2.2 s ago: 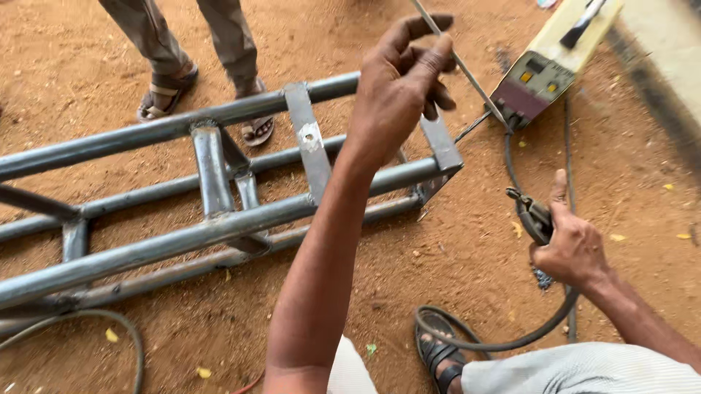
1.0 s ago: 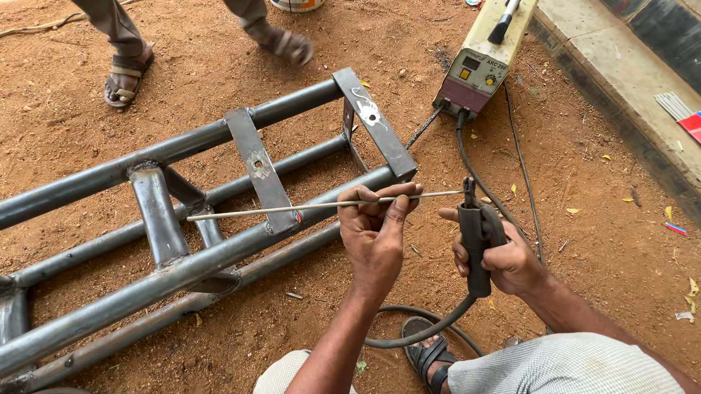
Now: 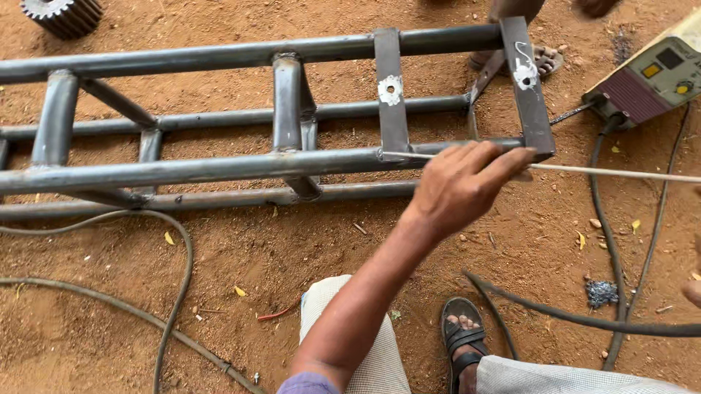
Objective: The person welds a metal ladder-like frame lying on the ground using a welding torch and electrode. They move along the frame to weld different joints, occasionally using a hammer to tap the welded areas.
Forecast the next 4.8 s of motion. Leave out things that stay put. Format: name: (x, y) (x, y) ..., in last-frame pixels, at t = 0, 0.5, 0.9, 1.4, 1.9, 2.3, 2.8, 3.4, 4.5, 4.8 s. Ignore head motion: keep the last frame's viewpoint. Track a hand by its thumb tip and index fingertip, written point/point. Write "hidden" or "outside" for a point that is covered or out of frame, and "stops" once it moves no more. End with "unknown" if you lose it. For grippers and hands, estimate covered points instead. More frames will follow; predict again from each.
black welding electrode holder: (615, 254) (629, 272) (515, 222) (628, 128) (611, 147) (488, 136) (343, 115) (342, 99) (317, 95) (322, 99)
thin grey welding electrode rod: (548, 166) (460, 171) (364, 155) (550, 55) (469, 28) (414, 10) (303, 26) (304, 32) (281, 28) (286, 33)
left hand: (536, 169)/(536, 146) (412, 161)/(391, 147) (309, 139)/(318, 144) (441, 21)/outside (501, 152)/(490, 140) (379, 199)/(393, 157) (320, 191)/(341, 168) (305, 172)/(313, 129) (287, 172)/(301, 128) (288, 173)/(301, 129)
right hand: (651, 279)/(669, 218) (593, 334)/(596, 223) (493, 285)/(490, 186) (594, 170)/(601, 87) (539, 151)/(570, 136) (415, 192)/(449, 157) (329, 165)/(349, 75) (334, 153)/(350, 64) (315, 147)/(315, 61) (321, 148)/(319, 66)

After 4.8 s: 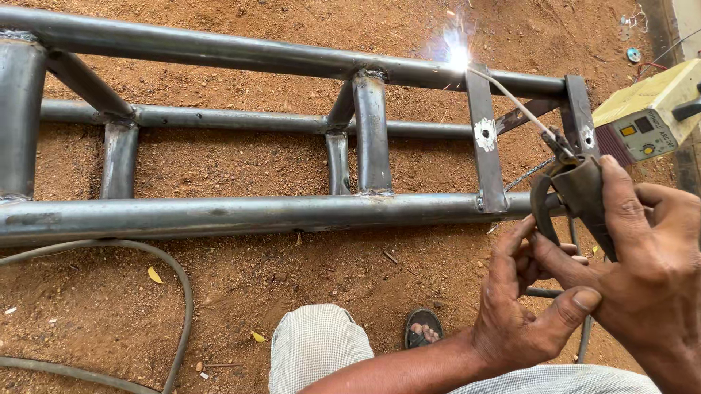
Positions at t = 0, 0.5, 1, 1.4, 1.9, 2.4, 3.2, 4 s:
black welding electrode holder: (578, 194) (574, 195) (572, 196) (571, 196) (567, 195) (564, 194) (561, 194) (557, 196)
thin grey welding electrode rod: (510, 96) (508, 98) (504, 98) (503, 99) (501, 99) (499, 98) (496, 100) (494, 102)
left hand: (591, 301)/(531, 220) (587, 301)/(527, 223) (586, 300)/(525, 222) (583, 301)/(526, 222) (581, 298)/(523, 220) (576, 297)/(520, 223) stops
right hand: (540, 239)/(610, 165) (540, 240)/(609, 162) (538, 243)/(605, 166) (535, 244)/(600, 165) (534, 242)/(594, 164) (530, 241)/(592, 163) (530, 242)/(589, 166) (529, 245)/(585, 167)

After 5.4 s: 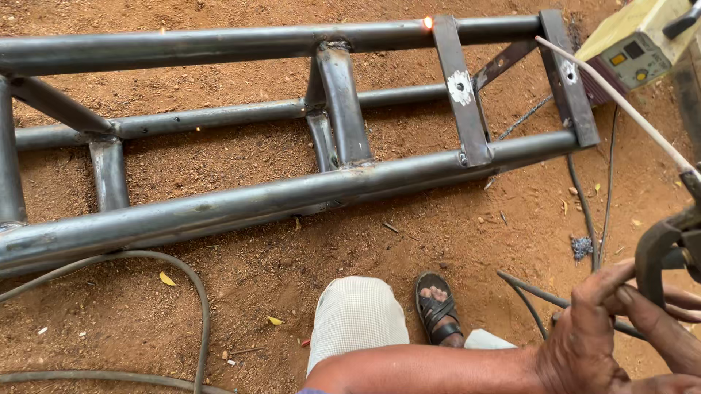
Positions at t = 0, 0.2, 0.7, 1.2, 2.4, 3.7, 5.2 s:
black welding electrode holder: (679, 243) (674, 309) (643, 345) (617, 341) (608, 333) (596, 335) (589, 347)
thin grey welding electrode rod: (619, 98) (600, 155) (537, 205) (514, 217) (509, 216) (503, 221) (498, 234)
left hand: (665, 379)/(626, 283) outside/(646, 347) (614, 385)/(590, 377) (572, 392)/(584, 384) (564, 390)/(574, 384) outside/(566, 386) (553, 388)/(566, 380)
right hand: (607, 330)/(598, 283) (594, 347)/(588, 303) (617, 345)/(614, 295) (617, 360)/(613, 310) (626, 373)/(623, 322) (610, 373)/(603, 331) outside/(610, 334)

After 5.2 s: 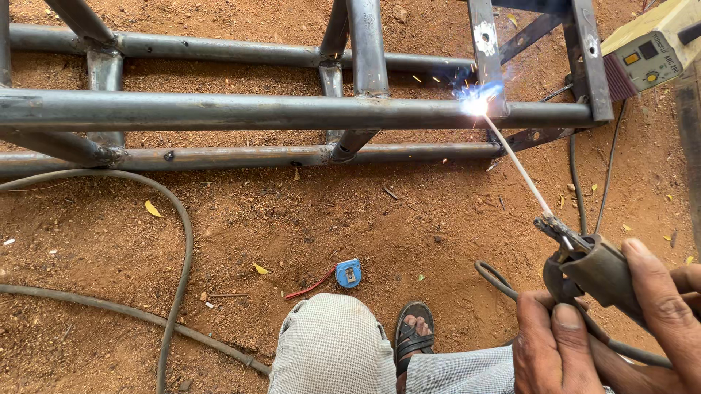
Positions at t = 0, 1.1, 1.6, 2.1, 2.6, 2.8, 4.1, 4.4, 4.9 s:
black welding electrode holder: (599, 274) (594, 275) (593, 273) (593, 272) outside outside (643, 54) (638, 56) (633, 58)
thin grey welding electrode rod: (516, 162) (517, 164) (516, 166) (514, 167) outside outside outside outside outside
left hand: (563, 301)/(574, 301) (559, 301)/(571, 305) (559, 300)/(568, 306) (559, 295)/(572, 301) (669, 332)/(601, 275) outside/(607, 244) (671, 200)/(592, 149) stops
right hand: (582, 331)/(626, 254) (573, 328)/(623, 249) (570, 331)/(620, 251) (584, 326)/(615, 257) (643, 166)/(685, 151) (644, 127)/outside (587, 88)/(677, 35) (585, 90)/(672, 37) (581, 90)/(666, 39)

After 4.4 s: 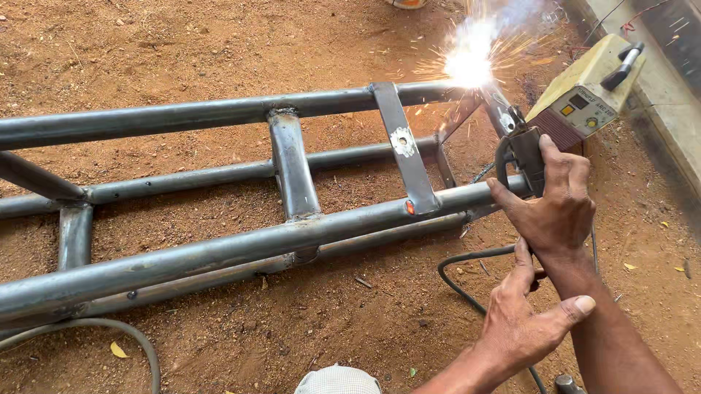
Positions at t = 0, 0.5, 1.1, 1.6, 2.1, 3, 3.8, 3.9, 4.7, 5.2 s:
black welding electrode holder: (525, 155) (522, 157) (518, 158) (516, 159) (514, 158) (514, 159) stops
thin grey welding electrode rod: (498, 95) (494, 96) (491, 97) (489, 98) (487, 98) (486, 99) (485, 99) stops
left hand: (589, 305)/(516, 244) (586, 306)/(514, 244) (584, 303)/(512, 244) (579, 303)/(512, 243) (578, 301)/(510, 243) stops
right hand: (492, 187)/(546, 138) (488, 187)/(542, 140) (488, 188)/(538, 143) (485, 188)/(536, 141) (484, 188)/(533, 141) (484, 190)/(532, 145) (484, 189)/(532, 144) (484, 189)/(532, 144) (484, 193)/(531, 148) (484, 196)/(527, 149)

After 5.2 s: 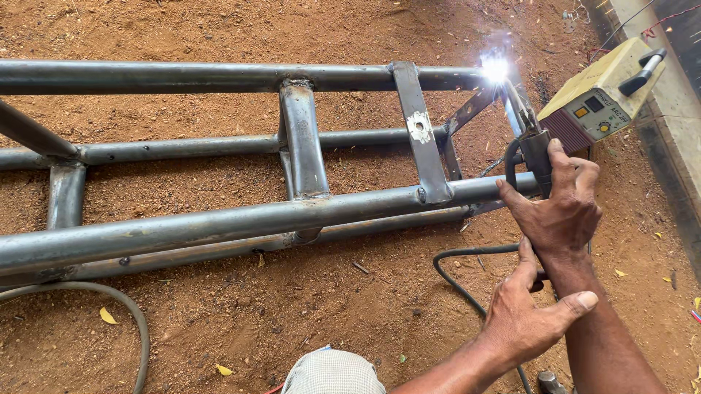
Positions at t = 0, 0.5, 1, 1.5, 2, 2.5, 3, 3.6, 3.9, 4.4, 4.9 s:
black welding electrode holder: (536, 159) (554, 174) (634, 332) (606, 328) (602, 323) (602, 324) (598, 324) (579, 319) (576, 320) (580, 324) (574, 320)
thin grey welding electrode rod: (515, 93) (531, 78) (594, 213) (566, 223) (566, 220) (565, 222) (564, 223) (554, 231) (552, 231) (555, 223) (549, 229)
left hand: (591, 303)/(520, 239) (597, 321)/(531, 256) (608, 365)/(578, 343) (585, 337)/(582, 340) (579, 330)/(576, 335) (579, 329)/(578, 339) (577, 329)/(577, 334) (563, 330)/(556, 337) (562, 332)/(557, 335) stops
right hand: (502, 190)/(555, 144) (516, 196)/(578, 165) (585, 344)/(659, 332) (576, 352)/(634, 319) (574, 346)/(629, 314) (574, 349)/(628, 319) (572, 349)/(626, 317) (558, 351)/(603, 314) (557, 353)/(599, 316) (553, 347)/(606, 313) (551, 347)/(599, 307)

